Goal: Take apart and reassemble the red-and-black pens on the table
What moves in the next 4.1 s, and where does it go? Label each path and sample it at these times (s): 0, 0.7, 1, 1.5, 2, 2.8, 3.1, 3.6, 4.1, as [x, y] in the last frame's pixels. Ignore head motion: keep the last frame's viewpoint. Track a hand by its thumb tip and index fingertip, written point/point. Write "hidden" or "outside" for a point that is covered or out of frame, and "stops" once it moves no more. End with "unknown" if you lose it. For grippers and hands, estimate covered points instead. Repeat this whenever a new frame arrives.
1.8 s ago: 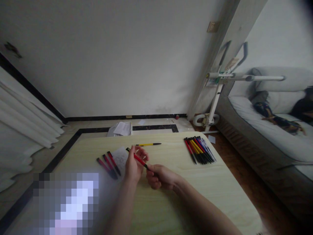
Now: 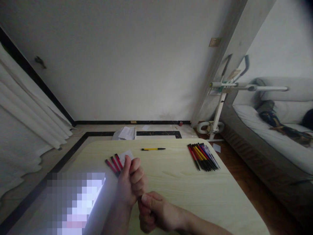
red pen barrel with black clicker: [141, 161] [142, 157] [146, 157] [145, 158] [146, 158] [141, 157] [141, 157] [145, 160] [146, 159]
black pen grip and tip section: [149, 168] [152, 163] [156, 161] [156, 161] [157, 162] [155, 156] [154, 154] [159, 160] [157, 162]
left hand: [127, 158]/[131, 174] [138, 149]/[140, 154] [151, 155]/[153, 166] [151, 155]/[151, 169] [151, 155]/[153, 168] [144, 153]/[146, 162] [145, 154]/[148, 162] [150, 158]/[151, 165] [150, 156]/[150, 168]
right hand: [145, 197]/[147, 215] [156, 160]/[156, 173] [161, 159]/[162, 172] [160, 164]/[158, 168] [161, 161]/[161, 171] [167, 162]/[164, 155] [167, 157]/[163, 156] [165, 156]/[165, 170] [161, 161]/[163, 170]

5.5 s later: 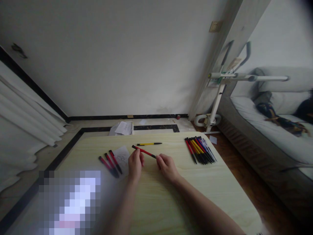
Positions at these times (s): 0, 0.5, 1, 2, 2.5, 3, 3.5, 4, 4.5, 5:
left hand: [140, 150]/[144, 158] [145, 150]/[150, 154] [145, 150]/[148, 155] [144, 151]/[148, 161] [144, 150]/[147, 159] stops
right hand: [158, 156]/[158, 166] [158, 156]/[159, 166] [156, 158]/[156, 163] [157, 157]/[156, 166] [155, 159]/[154, 159] [158, 156]/[157, 165] [156, 158]/[155, 162] [157, 157]/[155, 163] [157, 157]/[157, 165] [156, 158]/[155, 161]

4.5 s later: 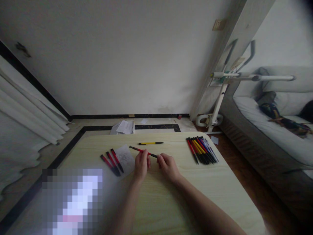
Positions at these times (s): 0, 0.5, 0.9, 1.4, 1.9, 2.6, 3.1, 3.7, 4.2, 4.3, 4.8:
right hand: [159, 156]/[158, 164] [158, 158]/[156, 160] [156, 159]/[156, 158] [158, 156]/[156, 161] [160, 154]/[157, 162] [157, 157]/[156, 157] [159, 155]/[158, 163] [157, 157]/[158, 157] [159, 155]/[158, 162] [159, 156]/[158, 160] [158, 156]/[158, 157]

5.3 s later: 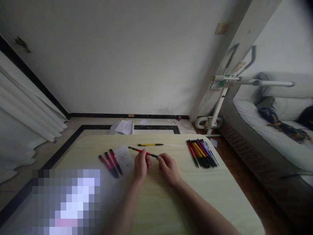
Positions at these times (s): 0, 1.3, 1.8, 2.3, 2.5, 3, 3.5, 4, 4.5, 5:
right hand: [159, 158]/[158, 161] [160, 161]/[158, 155] [161, 161]/[158, 155] [161, 162]/[158, 156] [160, 163]/[158, 157] [160, 166]/[156, 159] [160, 165]/[157, 158] [161, 161]/[159, 156] [161, 160]/[161, 158] [162, 159]/[162, 158]

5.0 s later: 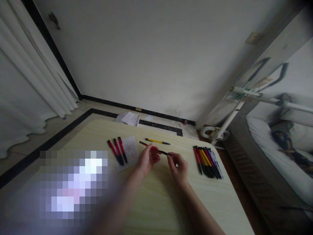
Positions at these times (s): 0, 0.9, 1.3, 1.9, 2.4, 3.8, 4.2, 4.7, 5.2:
red pen barrel with black clicker: [150, 146] [148, 146] [146, 145] [141, 144] [142, 144] [147, 144] [146, 144] [141, 142] [143, 143]
left hand: [153, 145]/[157, 149] [151, 145]/[154, 147] [150, 144]/[153, 147] [145, 142]/[148, 145] [145, 142]/[148, 145] [153, 145]/[157, 150] [152, 144]/[155, 149] [147, 142]/[150, 146] [149, 142]/[152, 146]

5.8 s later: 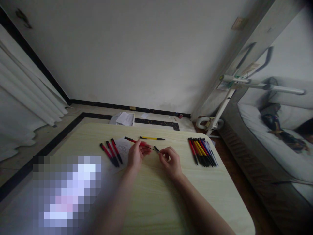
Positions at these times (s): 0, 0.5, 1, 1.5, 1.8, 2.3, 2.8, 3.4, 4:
left hand: [142, 141]/[146, 144] [140, 140]/[143, 144] [145, 141]/[149, 144] [149, 143]/[152, 144] [149, 143]/[151, 144] [146, 142]/[149, 143] [135, 139]/[139, 138] [135, 139]/[140, 139] [141, 140]/[144, 145]
right hand: [161, 155]/[160, 155] [162, 155]/[160, 154] [162, 154]/[161, 155] [162, 154]/[161, 155] [162, 154]/[161, 156] [162, 153]/[162, 154] [167, 150]/[166, 150] [165, 152]/[164, 152] [165, 152]/[163, 151]

